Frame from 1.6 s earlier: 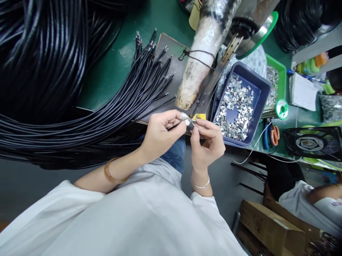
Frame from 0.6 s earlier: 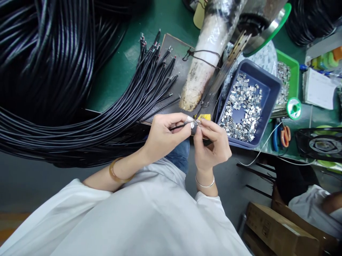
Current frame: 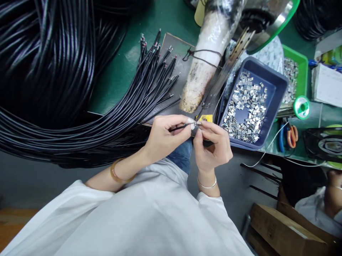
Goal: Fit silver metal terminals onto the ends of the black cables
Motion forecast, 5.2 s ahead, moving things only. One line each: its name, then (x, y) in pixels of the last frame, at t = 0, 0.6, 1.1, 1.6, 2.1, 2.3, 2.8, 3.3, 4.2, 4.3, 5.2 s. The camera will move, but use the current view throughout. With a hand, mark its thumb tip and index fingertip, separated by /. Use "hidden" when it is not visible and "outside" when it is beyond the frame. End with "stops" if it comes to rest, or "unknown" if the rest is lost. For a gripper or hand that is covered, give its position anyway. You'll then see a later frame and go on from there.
black cable: hidden hidden (171, 133) (168, 139) (173, 139) (177, 137) (179, 151) (176, 133) (177, 125) stops
silver metal terminal: hidden hidden hidden (220, 139) (197, 133) (198, 134) (201, 146) (203, 135) (198, 124) stops
right hand: (197, 131)/(199, 133) (256, 142)/(270, 142) (244, 119)/(251, 122) (225, 135)/(230, 143) (198, 136)/(197, 135) (200, 137)/(198, 136) (201, 147)/(201, 147) (204, 141)/(206, 143) (199, 133)/(199, 134) (199, 131)/(199, 133) (196, 132)/(198, 133)

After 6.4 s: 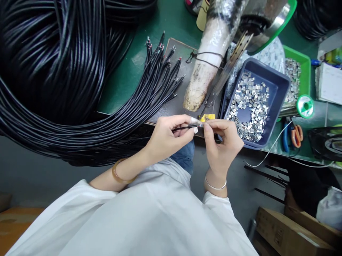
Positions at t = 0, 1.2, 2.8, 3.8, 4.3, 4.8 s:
black cable: (182, 128) (180, 130) (185, 156) hidden hidden hidden
black cable: hidden hidden hidden (122, 58) (164, 99) (187, 138)
left hand: (196, 129)/(198, 129) (194, 129)/(196, 133) (190, 157)/(187, 161) (139, 88)/(141, 89) (163, 117)/(167, 117) (202, 144)/(204, 140)
right hand: (205, 127)/(207, 126) (216, 135)/(220, 132) (252, 149)/(269, 145) (237, 119)/(240, 121) (249, 116)/(251, 117) (233, 131)/(236, 134)

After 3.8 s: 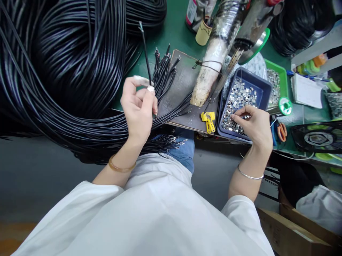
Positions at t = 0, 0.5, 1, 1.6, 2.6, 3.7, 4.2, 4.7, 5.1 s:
black cable: (147, 63) (173, 97) (193, 130) (187, 127) (187, 130) (187, 136) (187, 123) (186, 119) (188, 117)
silver metal terminal: hidden hidden (227, 120) (205, 123) (203, 129) (208, 130) (206, 124) (202, 120) (204, 119)
left hand: (158, 86)/(158, 87) (172, 113)/(174, 113) (206, 135)/(207, 132) (203, 128)/(203, 129) (202, 131)/(198, 138) (199, 132)/(203, 134) (205, 126)/(201, 126) (201, 121)/(201, 124) (199, 120)/(200, 123)
right hand: (233, 116)/(235, 117) (243, 113)/(244, 114) (232, 122)/(234, 124) (206, 127)/(206, 125) (206, 133)/(203, 130) (214, 131)/(212, 130) (208, 131)/(210, 129) (205, 128)/(206, 128) (205, 126)/(206, 126)

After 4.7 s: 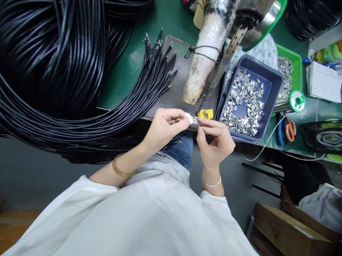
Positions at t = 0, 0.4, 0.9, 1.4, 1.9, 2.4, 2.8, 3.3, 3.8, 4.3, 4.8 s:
black cable: (176, 119) (179, 117) (181, 114) (181, 115) (180, 116) (179, 117) (179, 117) (177, 115) (176, 116) (178, 126) (179, 134)
left hand: (194, 122)/(193, 125) (192, 120)/(193, 123) (193, 117)/(195, 119) (194, 118)/(193, 121) (194, 119)/(196, 121) (195, 118)/(197, 119) (195, 119)/(196, 121) (197, 117)/(197, 119) (192, 116)/(195, 119) (194, 125)/(192, 133) (190, 131)/(197, 130)
right hand: (199, 129)/(200, 130) (199, 127)/(200, 127) (200, 123)/(200, 122) (200, 122)/(200, 121) (199, 123)/(200, 123) (200, 121)/(200, 120) (197, 124)/(199, 124) (200, 120)/(199, 119) (197, 123)/(197, 122) (204, 125)/(207, 125) (198, 127)/(198, 130)

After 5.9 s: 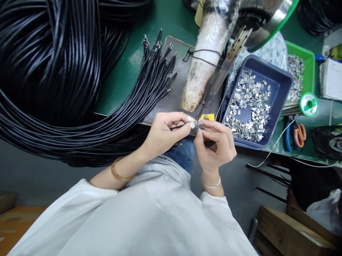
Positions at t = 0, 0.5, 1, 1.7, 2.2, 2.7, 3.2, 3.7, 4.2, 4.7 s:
black cable: hidden hidden hidden hidden hidden (162, 103) (201, 177) (179, 136) stops
silver metal terminal: (200, 123) (198, 130) (198, 122) (198, 124) hidden hidden hidden hidden hidden hidden
left hand: (195, 125)/(195, 127) (196, 131)/(191, 135) (200, 126)/(193, 126) (196, 126)/(192, 127) (172, 124)/(174, 123) (163, 106)/(166, 105) (202, 186)/(206, 172) (202, 139)/(195, 139) (195, 136)/(197, 138) (202, 138)/(195, 140)
right hand: (198, 130)/(199, 132) (211, 134)/(215, 133) (200, 131)/(200, 133) (202, 133)/(203, 133) (249, 126)/(252, 126) (245, 115)/(245, 118) (254, 115)/(256, 119) (204, 134)/(201, 134) (202, 137)/(198, 135) (205, 137)/(202, 134)

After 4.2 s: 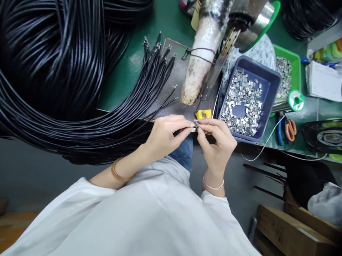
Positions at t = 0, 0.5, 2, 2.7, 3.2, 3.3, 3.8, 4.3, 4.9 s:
black cable: (180, 131) (179, 129) (178, 117) (179, 120) (180, 117) (179, 117) (177, 126) (177, 131) (176, 120)
silver metal terminal: (197, 126) (199, 126) (197, 116) (198, 117) (199, 114) (198, 115) (201, 123) (198, 127) (196, 117)
left hand: (194, 129)/(196, 131) (200, 129)/(194, 132) (192, 118)/(194, 120) (196, 122)/(195, 121) (195, 119)/(195, 120) (195, 120)/(195, 120) (193, 128)/(194, 128) (195, 130)/(195, 129) (195, 119)/(194, 121)
right hand: (200, 130)/(197, 128) (203, 129)/(200, 126) (197, 122)/(199, 122) (198, 124)/(200, 123) (197, 120)/(197, 120) (195, 122)/(196, 123) (203, 125)/(202, 124) (202, 127)/(203, 127) (198, 124)/(199, 124)

